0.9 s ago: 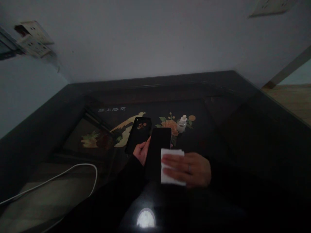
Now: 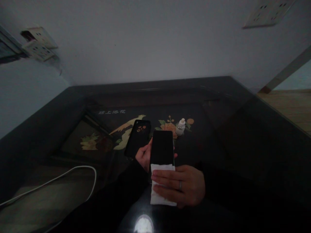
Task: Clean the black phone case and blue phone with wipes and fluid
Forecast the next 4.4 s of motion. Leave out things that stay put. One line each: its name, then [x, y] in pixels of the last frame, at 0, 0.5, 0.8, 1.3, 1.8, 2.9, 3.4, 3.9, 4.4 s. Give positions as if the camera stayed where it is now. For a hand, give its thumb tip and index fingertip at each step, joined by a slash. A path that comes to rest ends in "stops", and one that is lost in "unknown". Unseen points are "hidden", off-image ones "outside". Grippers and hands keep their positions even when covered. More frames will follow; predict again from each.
blue smartphone: [162, 156] [159, 155] [161, 159] [162, 158] [163, 162] [167, 160] [167, 164] [167, 168] [166, 166]
white folded wipe: [163, 184] [175, 184] [179, 140] [168, 182] [168, 159] [159, 179] [164, 162] [174, 141] [164, 175]
left hand: [149, 144]/[159, 136] [146, 143]/[155, 135] [147, 146]/[158, 138] [149, 147]/[158, 136] [150, 150]/[159, 138] [152, 144]/[162, 142] unknown
right hand: [173, 209]/[156, 189] [190, 217]/[168, 189] [184, 155]/[172, 142] [180, 201]/[161, 182] [172, 177]/[160, 161] [167, 192]/[153, 179] [169, 180]/[157, 165] [174, 159]/[164, 146] [173, 183]/[160, 171]

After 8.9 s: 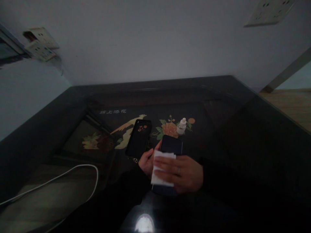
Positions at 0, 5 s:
blue smartphone: [168, 164] [158, 166]
white folded wipe: [163, 169] [171, 141]
left hand: [155, 144]/[164, 140] [145, 143]/[166, 144]
right hand: [171, 186]/[156, 171] [174, 150]/[165, 141]

